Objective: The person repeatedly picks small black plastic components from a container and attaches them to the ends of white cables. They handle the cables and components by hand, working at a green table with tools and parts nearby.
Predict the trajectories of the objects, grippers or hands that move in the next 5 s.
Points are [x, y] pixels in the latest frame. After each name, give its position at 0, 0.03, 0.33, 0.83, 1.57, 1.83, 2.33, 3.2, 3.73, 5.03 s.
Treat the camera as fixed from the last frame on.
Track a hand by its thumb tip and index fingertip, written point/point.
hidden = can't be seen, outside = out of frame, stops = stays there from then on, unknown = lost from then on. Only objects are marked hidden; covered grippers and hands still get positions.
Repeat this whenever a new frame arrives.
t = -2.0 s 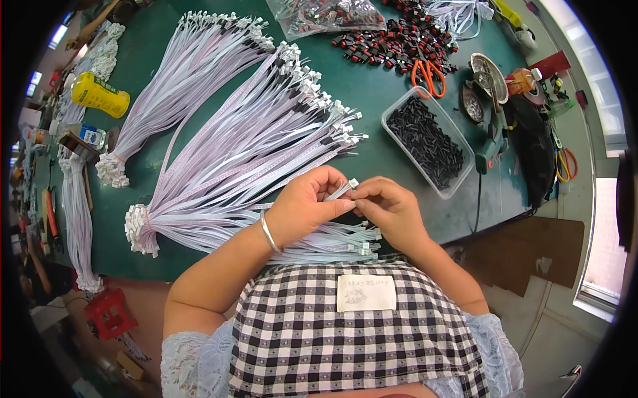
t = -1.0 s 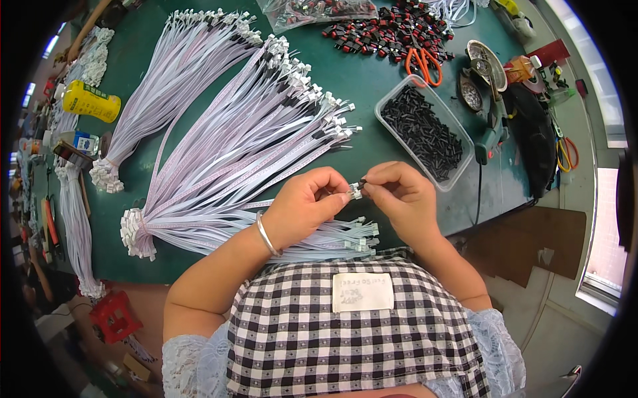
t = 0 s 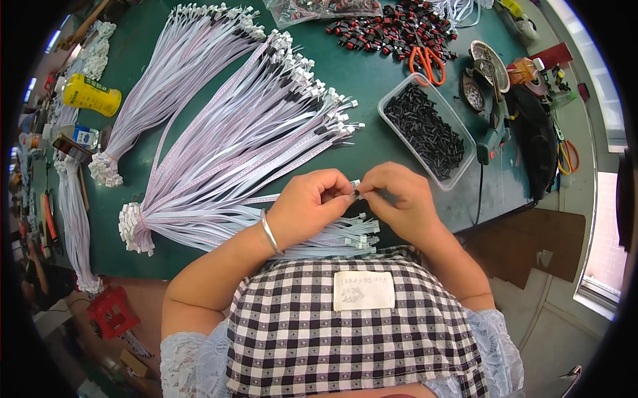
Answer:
white ribbon cable: [352, 189] [352, 189] [352, 192] [350, 207] [345, 159] [347, 153] [347, 161] stops
white ribbon cable: hidden hidden hidden hidden [343, 189] [343, 189] [343, 189] [350, 193] [349, 205] [349, 206]
small black sleeve: [357, 193] [357, 193] [355, 195] [350, 207] hidden hidden hidden hidden hidden hidden
left hand: [351, 201]/[348, 198] [351, 201]/[347, 198] [350, 206]/[350, 193] [339, 211]/[354, 189] [335, 164]/[336, 158] [331, 167]/[330, 162] [327, 191]/[337, 184] [342, 199]/[344, 190] [344, 200]/[346, 198] [344, 207]/[344, 199]
right hand: [368, 193]/[364, 187] [369, 193]/[365, 186] [365, 194]/[362, 188] [366, 206]/[362, 199] [356, 164]/[350, 150] [421, 148]/[419, 136] [412, 160]/[414, 147] [431, 142]/[430, 136] [365, 191]/[367, 187] [363, 199]/[361, 191]

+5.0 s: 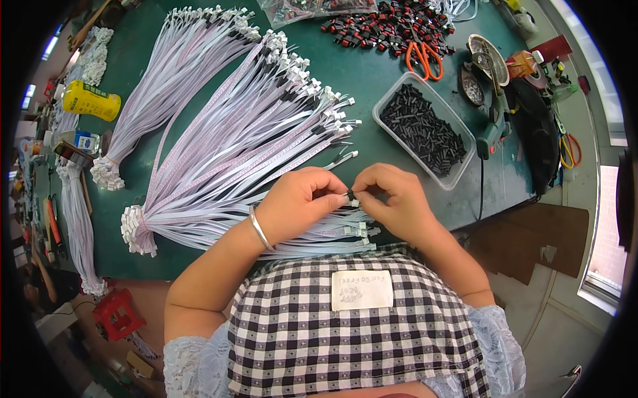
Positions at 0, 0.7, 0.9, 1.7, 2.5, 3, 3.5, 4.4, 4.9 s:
white ribbon cable: [348, 203] [328, 181] [332, 156] hidden hidden hidden hidden hidden hidden
small black sleeve: [350, 191] [331, 188] hidden hidden hidden hidden hidden hidden hidden
left hand: [342, 204]/[342, 196] [324, 197]/[333, 159] [317, 162]/[319, 151] [332, 183]/[340, 176] [331, 182]/[331, 169] [334, 187]/[336, 176] [334, 190]/[339, 184] stops
right hand: [361, 196]/[359, 188] [345, 191]/[345, 184] [370, 147]/[368, 137] [432, 143]/[434, 137] [438, 140]/[431, 130] [435, 145]/[428, 137] [351, 179]/[346, 162] [355, 180]/[351, 154] [354, 182]/[349, 157]

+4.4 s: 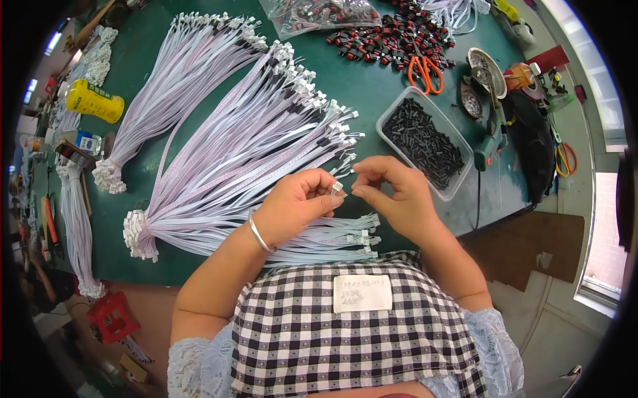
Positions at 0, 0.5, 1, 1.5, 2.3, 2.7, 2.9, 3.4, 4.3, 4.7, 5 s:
white ribbon cable: [335, 189] [335, 188] [328, 180] [323, 183] [332, 190] [331, 189] [332, 190] [325, 187] [327, 190] [337, 185] [344, 182]
left hand: [340, 201]/[341, 193] [340, 199]/[341, 192] [330, 188]/[328, 187] [334, 193]/[333, 188] [339, 199]/[340, 194] [339, 198]/[339, 194] [339, 198]/[339, 194] [336, 196]/[342, 186] [335, 198]/[336, 189] [329, 196]/[335, 180] [336, 193]/[336, 182]
right hand: [358, 191]/[355, 166] [357, 194]/[353, 169] [400, 150]/[402, 141] [416, 136]/[415, 129] [362, 199]/[356, 190] [363, 196]/[359, 187] [363, 200]/[355, 192] [361, 191]/[351, 178] [346, 199]/[347, 193] [354, 188]/[358, 184] [353, 182]/[356, 180]

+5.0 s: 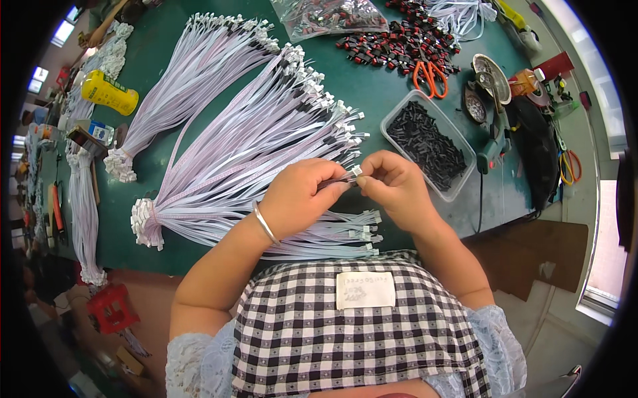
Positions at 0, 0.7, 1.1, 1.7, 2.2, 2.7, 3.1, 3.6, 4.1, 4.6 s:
white ribbon cable: hidden hidden hidden [346, 205] [343, 195] stops
small black sleeve: hidden hidden hidden hidden [381, 201] [360, 193] [357, 194] stops
left hand: [341, 190]/[341, 180] [332, 210]/[335, 200] [324, 217]/[335, 203] [340, 212]/[340, 205] [340, 203]/[341, 199] stops
right hand: [358, 180]/[360, 178] [436, 163]/[437, 155] [439, 155]/[437, 149] [402, 215]/[401, 210] [387, 205]/[385, 195] [363, 201]/[364, 192] [360, 202]/[361, 195] stops

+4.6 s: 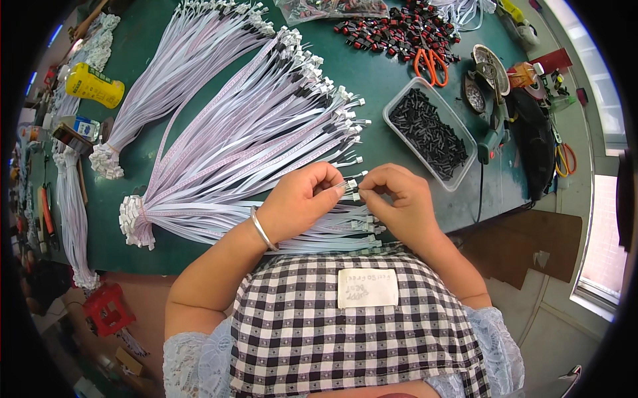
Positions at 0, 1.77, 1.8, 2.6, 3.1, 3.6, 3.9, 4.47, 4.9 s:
white ribbon cable: [347, 185] [336, 180] [336, 180] [343, 169] [344, 171] [333, 171] [343, 176] stops
small black sleeve: [359, 189] [323, 186] [323, 186] hidden hidden hidden hidden hidden hidden
left hand: [342, 193]/[339, 191] [337, 196]/[336, 182] [338, 196]/[335, 182] [334, 174]/[335, 166] [334, 175]/[333, 170] [325, 175]/[324, 169] [332, 180]/[331, 175] [339, 183]/[337, 176] [337, 183]/[335, 176]
right hand: [365, 193]/[365, 188] [366, 187]/[369, 179] [370, 184]/[372, 175] [435, 134]/[436, 128] [433, 139]/[434, 132] [436, 136]/[435, 129] [397, 198]/[384, 185] [381, 216]/[364, 205] [355, 174]/[346, 167]

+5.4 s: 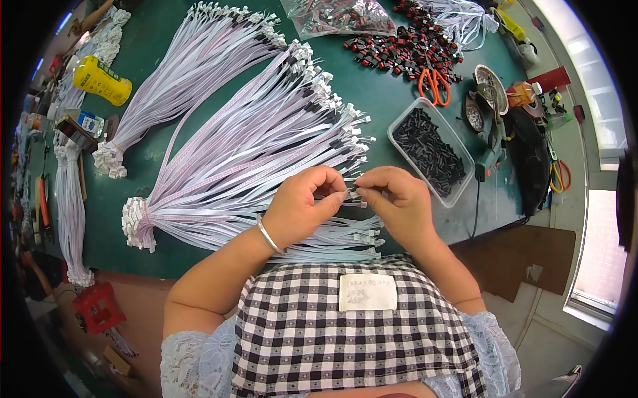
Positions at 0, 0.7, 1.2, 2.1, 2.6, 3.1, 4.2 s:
left hand: [342, 199]/[341, 191] [343, 198]/[341, 190] [330, 208]/[339, 184] [337, 201]/[335, 195] outside [315, 301]/[329, 293] [359, 175]/[358, 171]
right hand: [361, 193]/[360, 182] [361, 195]/[359, 185] [360, 199]/[358, 192] [427, 161]/[428, 152] [433, 151]/[430, 142] [442, 146]/[432, 140] [447, 202]/[438, 198]

